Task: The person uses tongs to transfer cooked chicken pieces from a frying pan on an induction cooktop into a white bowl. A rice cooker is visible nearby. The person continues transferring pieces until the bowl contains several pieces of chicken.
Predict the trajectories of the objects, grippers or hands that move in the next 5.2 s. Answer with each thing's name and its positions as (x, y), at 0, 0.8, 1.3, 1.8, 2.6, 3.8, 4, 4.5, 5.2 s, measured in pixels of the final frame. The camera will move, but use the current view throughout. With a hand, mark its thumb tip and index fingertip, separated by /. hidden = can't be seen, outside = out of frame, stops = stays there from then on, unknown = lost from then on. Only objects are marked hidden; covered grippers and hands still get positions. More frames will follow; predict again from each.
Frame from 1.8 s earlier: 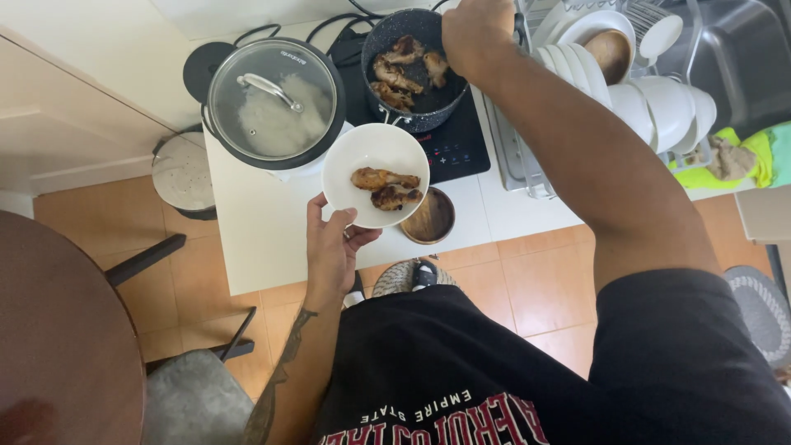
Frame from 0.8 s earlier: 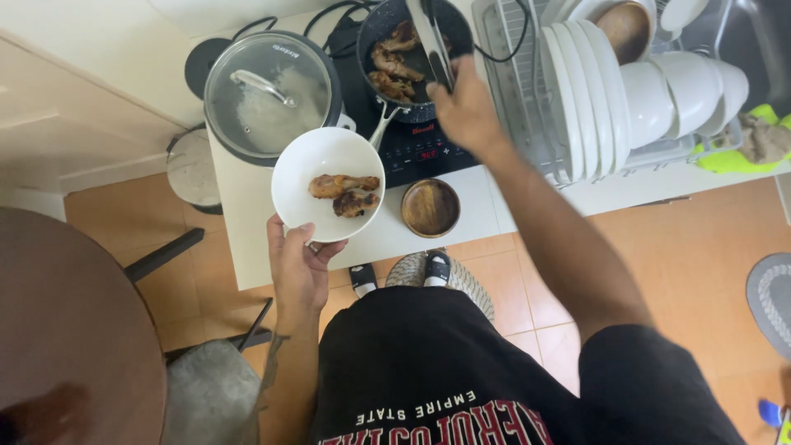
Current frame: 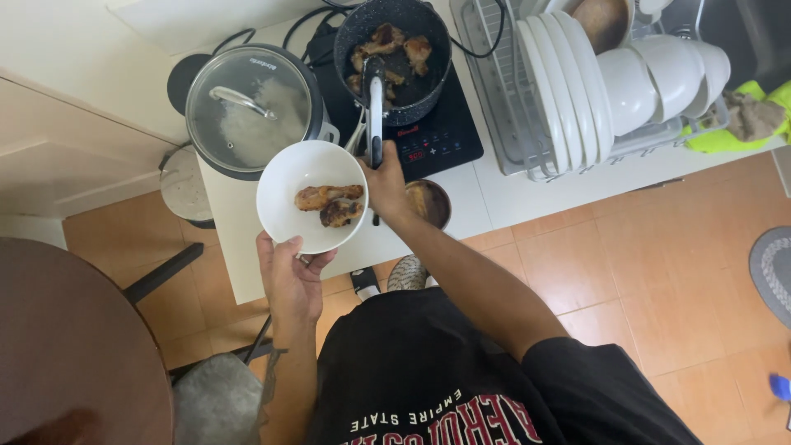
white bowl: (311, 198) (382, 192) (378, 195) (392, 195) (386, 194) (381, 198) stops
metal tongs with black tips: (374, 114) (448, 69) (422, 77) (465, 66) (437, 49) (417, 63) (418, 77) (430, 55) (433, 70)
browned chicken piece: (418, 53) (418, 53) (418, 53) (383, 59) (395, 70) (377, 64) stops
left hand: (294, 238)/(285, 219) (356, 226)/(346, 208) (353, 231)/(344, 210) (365, 230)/(354, 208) (360, 230)/(350, 210) (358, 234)/(346, 215) stops
right hand: (352, 156)/(365, 156) (436, 84)/(440, 72) (432, 80)/(449, 64) (457, 48)/(464, 70) (450, 61)/(452, 38) (435, 74)/(444, 59) (435, 74)/(432, 57) (456, 58)/(456, 45) (452, 59)/(449, 43)

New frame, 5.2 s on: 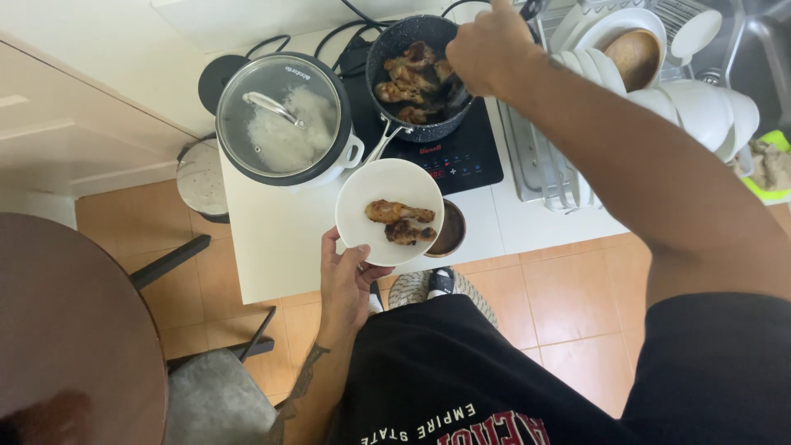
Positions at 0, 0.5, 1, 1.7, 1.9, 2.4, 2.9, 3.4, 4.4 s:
metal tongs with black tips: (459, 89) (458, 82) (460, 58) (443, 84) (451, 89) (428, 93) (436, 80) (422, 98) (453, 72)
browned chicken piece: (413, 115) (413, 115) (413, 115) (405, 107) (401, 109) (433, 121) stops
right hand: (479, 81)/(478, 65) (476, 83)/(493, 78) (477, 66)/(475, 37) (467, 87)/(456, 71) (468, 94)/(473, 78) (452, 99)/(455, 86) (463, 86)/(466, 74) (450, 107)/(451, 91) (473, 86)/(488, 75)

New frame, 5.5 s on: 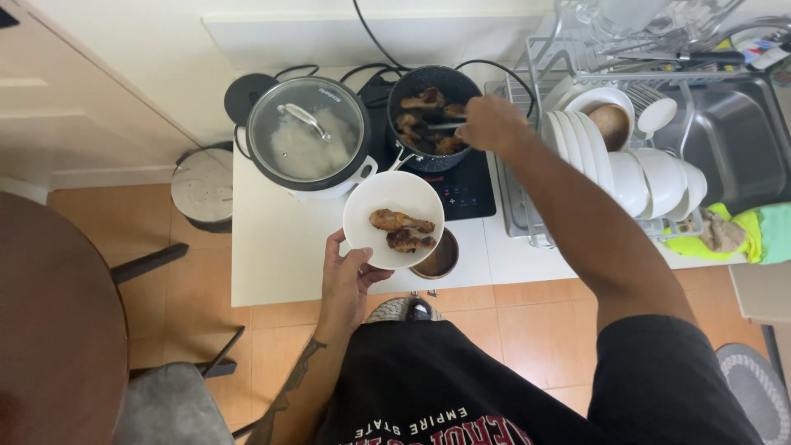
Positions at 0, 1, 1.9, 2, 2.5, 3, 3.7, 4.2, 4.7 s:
white bowl: (393, 220) (377, 227) (385, 235) (391, 234) (374, 241) (365, 238) (373, 235) (407, 239) (403, 262)
metal tongs with black tips: (450, 122) (445, 104) (480, 121) (475, 127) (448, 129) (449, 136) (463, 81) (474, 195) (499, 231)
left hand: (365, 250)/(356, 228) (367, 251)/(359, 229) (370, 255)/(362, 233) (374, 254)/(366, 232) (366, 257)/(358, 235) (363, 256)/(356, 234) (366, 258)/(359, 237) (381, 263)/(371, 239) (366, 290)/(358, 271)
right hand: (457, 136)/(473, 128) (469, 114)/(476, 105) (498, 123)/(501, 112) (492, 134)/(502, 122) (476, 125)/(486, 133) (467, 141)/(480, 126) (482, 102)/(500, 94) (480, 218)/(477, 212) (509, 240)/(475, 249)

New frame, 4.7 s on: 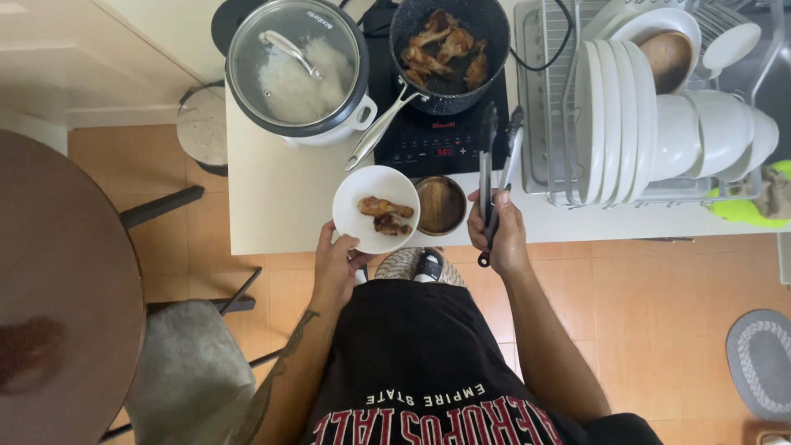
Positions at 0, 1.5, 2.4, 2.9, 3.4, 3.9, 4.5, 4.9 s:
metal tongs with black tips: (497, 179) (502, 188) (489, 204) (488, 213) (498, 208) (447, 214) (481, 216) (497, 220)
left hand: (355, 238)/(348, 219) (353, 152)/(359, 146) (403, 213)/(409, 225) (436, 223)/(441, 220) (465, 209)/(469, 201) (420, 222)/(427, 216) (432, 224)/(433, 248) (441, 228)/(440, 223)
right hand: (507, 189)/(470, 199) (527, 198)/(480, 207) (503, 208)/(473, 217) (501, 221)/(488, 227) (512, 226)/(499, 235) (459, 237)/(452, 242) (487, 233)/(479, 232) (506, 236)/(494, 230)

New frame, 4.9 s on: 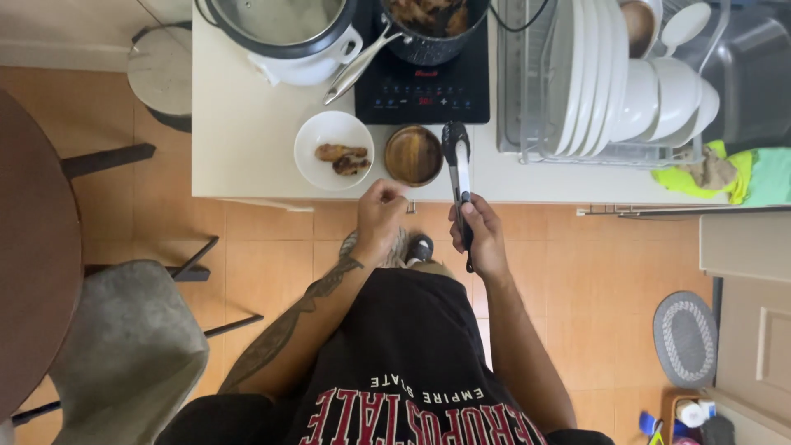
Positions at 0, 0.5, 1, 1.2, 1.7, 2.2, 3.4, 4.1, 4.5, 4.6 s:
metal tongs with black tips: (461, 188) (505, 177) (481, 167) (469, 168) (458, 150) (452, 143) (462, 129) (474, 139) (470, 195) (467, 193)
left hand: (403, 196)/(402, 190) (449, 186)/(455, 178) (440, 188)/(434, 205) (431, 188)/(427, 186) (436, 214)/(439, 222) (442, 212)/(445, 221) (432, 210)/(437, 220) (418, 195)/(421, 204) (393, 191)/(383, 203) (396, 192)/(386, 202)
right hand: (468, 204)/(457, 199) (517, 192)/(501, 191) (497, 185)/(480, 189) (483, 187)/(467, 189) (468, 160)/(443, 142) (458, 138)/(437, 136) (453, 114)/(443, 125) (495, 126)/(454, 155) (475, 196)/(463, 212) (470, 199)/(460, 214)

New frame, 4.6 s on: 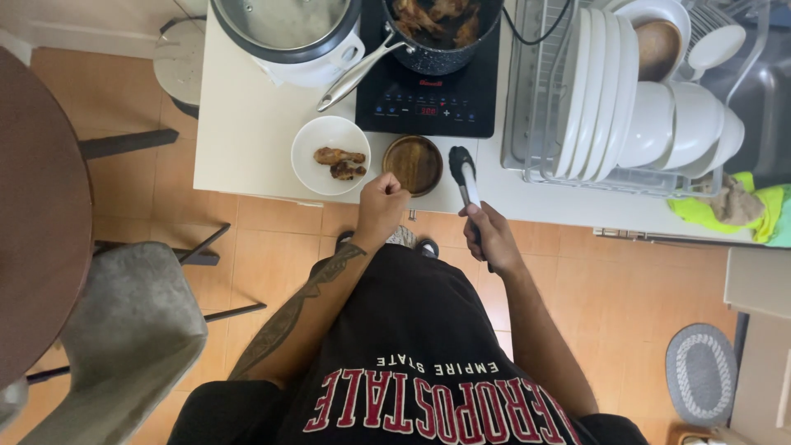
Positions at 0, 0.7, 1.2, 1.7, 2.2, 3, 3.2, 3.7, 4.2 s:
metal tongs with black tips: (471, 198) (462, 192) (459, 179) (459, 173) (478, 3) outside outside outside outside
left hand: (402, 191)/(391, 200) (402, 188)/(394, 205) (408, 193)/(413, 173) (404, 185)/(411, 169) (376, 168)/(381, 159) (354, 173)/(361, 164) stops
right hand: (473, 204)/(463, 217) (460, 200)/(450, 202) (465, 191)/(444, 187) (459, 194)/(456, 172) (483, 35)/outside (481, 9)/outside (478, 8)/outside (467, 6)/outside (472, 3)/outside

